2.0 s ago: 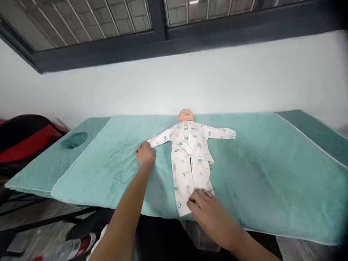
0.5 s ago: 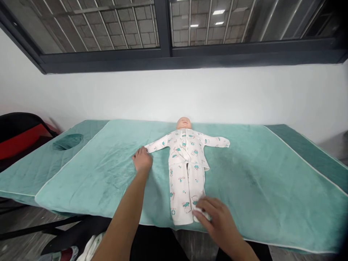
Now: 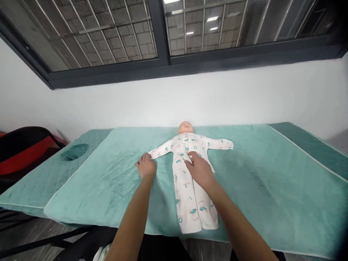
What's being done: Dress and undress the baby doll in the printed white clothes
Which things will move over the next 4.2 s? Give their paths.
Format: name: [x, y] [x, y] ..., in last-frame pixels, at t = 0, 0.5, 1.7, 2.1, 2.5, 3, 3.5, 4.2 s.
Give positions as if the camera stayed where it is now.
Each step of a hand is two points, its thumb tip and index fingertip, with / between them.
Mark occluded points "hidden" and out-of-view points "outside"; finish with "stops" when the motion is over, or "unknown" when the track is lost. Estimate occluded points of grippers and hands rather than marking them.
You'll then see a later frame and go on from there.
left hand: [149, 160]/[149, 154] [149, 159]/[150, 154] [149, 159]/[150, 155] [149, 160]/[150, 156] [149, 159]/[150, 154] [168, 140]/[170, 136] [185, 132]/[186, 133] [186, 131]/[187, 130]
right hand: [188, 161]/[188, 156] [183, 172]/[180, 166] [182, 135]/[184, 137] [184, 132]/[185, 134] [188, 129]/[189, 130] [188, 136]/[192, 138] [189, 130]/[188, 133] [187, 131]/[187, 131]

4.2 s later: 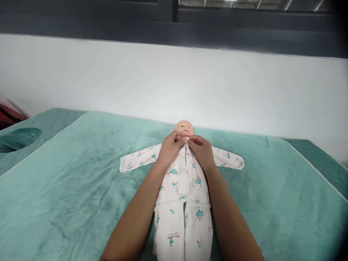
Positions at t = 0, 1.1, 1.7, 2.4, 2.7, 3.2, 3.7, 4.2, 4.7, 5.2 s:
left hand: [186, 139]/[187, 137] [185, 139]/[186, 138] [185, 137]/[183, 133] [186, 142]/[180, 138] [183, 142]/[184, 135] [183, 139]/[186, 137] [182, 142]/[185, 136] [180, 140]/[186, 136] [179, 140]/[184, 136] [184, 157]/[182, 161]
right hand: [188, 140]/[187, 139] [184, 147]/[179, 149] [186, 145]/[187, 139] [188, 144]/[187, 143] [187, 144]/[187, 143] [188, 143]/[186, 143] [190, 143]/[186, 138] [195, 145]/[185, 142] [191, 141]/[188, 144] [193, 162]/[194, 162]

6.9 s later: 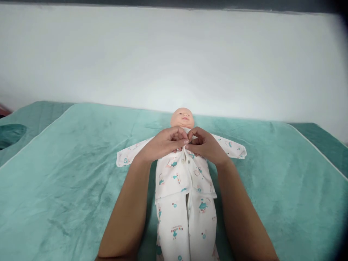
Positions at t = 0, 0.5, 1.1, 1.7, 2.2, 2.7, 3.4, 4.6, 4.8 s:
left hand: [189, 142]/[187, 143] [183, 149]/[186, 143] [185, 147]/[183, 143] [186, 144]/[185, 141] [185, 147]/[185, 149] [187, 151]/[186, 155] [187, 175]/[185, 174] [188, 172]/[188, 172] [189, 172]/[188, 172]
right hand: [186, 146]/[190, 141] [186, 149]/[190, 141] [188, 150]/[187, 141] [189, 149]/[188, 139] [185, 152]/[194, 150] [188, 177]/[195, 178] [195, 170]/[198, 173] [192, 173]/[194, 175] [191, 174]/[193, 175]

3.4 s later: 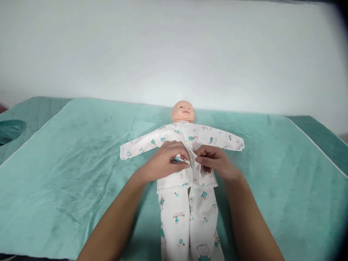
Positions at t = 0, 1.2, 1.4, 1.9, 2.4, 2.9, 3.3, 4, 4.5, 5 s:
right hand: [196, 159]/[198, 162] [193, 161]/[195, 163] [192, 162]/[194, 163] [195, 163]/[193, 162] [192, 166]/[194, 159] [188, 165]/[194, 159] [189, 164]/[193, 156] [190, 163]/[193, 157] stops

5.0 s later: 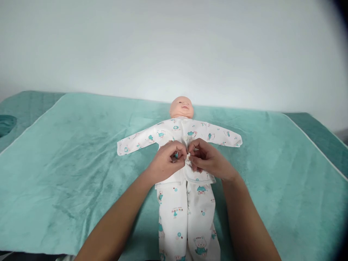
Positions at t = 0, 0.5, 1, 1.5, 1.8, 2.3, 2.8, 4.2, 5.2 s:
baby doll in printed white clothes: [184, 158] [184, 158] [184, 158] [184, 158] [184, 159] [185, 159] [187, 161] [187, 163] [190, 165]
left hand: [181, 160]/[184, 158] [180, 157]/[182, 156] [182, 157]/[185, 157] [180, 158]/[185, 162] [181, 159]/[185, 167] [168, 144]/[177, 144] [159, 186]/[161, 182] [156, 191]/[162, 192] [174, 204]/[184, 193]
right hand: [190, 159]/[191, 154] [189, 160]/[188, 154] [189, 157]/[188, 154] [189, 155]/[188, 153] [196, 145]/[198, 145] [196, 141]/[194, 128] [209, 194]/[207, 170] [216, 194]/[210, 187] [214, 174]/[212, 180]

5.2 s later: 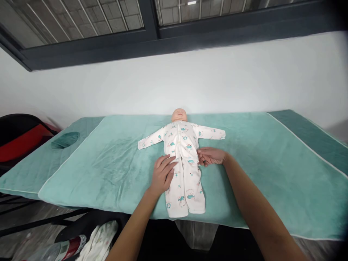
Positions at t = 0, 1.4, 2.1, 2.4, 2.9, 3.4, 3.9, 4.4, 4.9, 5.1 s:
left hand: [172, 170]/[178, 163] [183, 160]/[186, 154] [157, 154]/[157, 150] [148, 144]/[145, 135] [142, 145]/[142, 139] [165, 145]/[166, 141] [166, 141]/[168, 137] [164, 146]/[163, 140] [167, 147]/[170, 142] [167, 148]/[170, 142]
right hand: [197, 151]/[198, 158] [199, 149]/[198, 154] [201, 146]/[200, 145] [207, 137]/[209, 137] [205, 138]/[202, 139] [194, 139]/[193, 138] [196, 138]/[194, 135] [205, 144]/[205, 148] [197, 147]/[193, 138] [200, 146]/[198, 140]

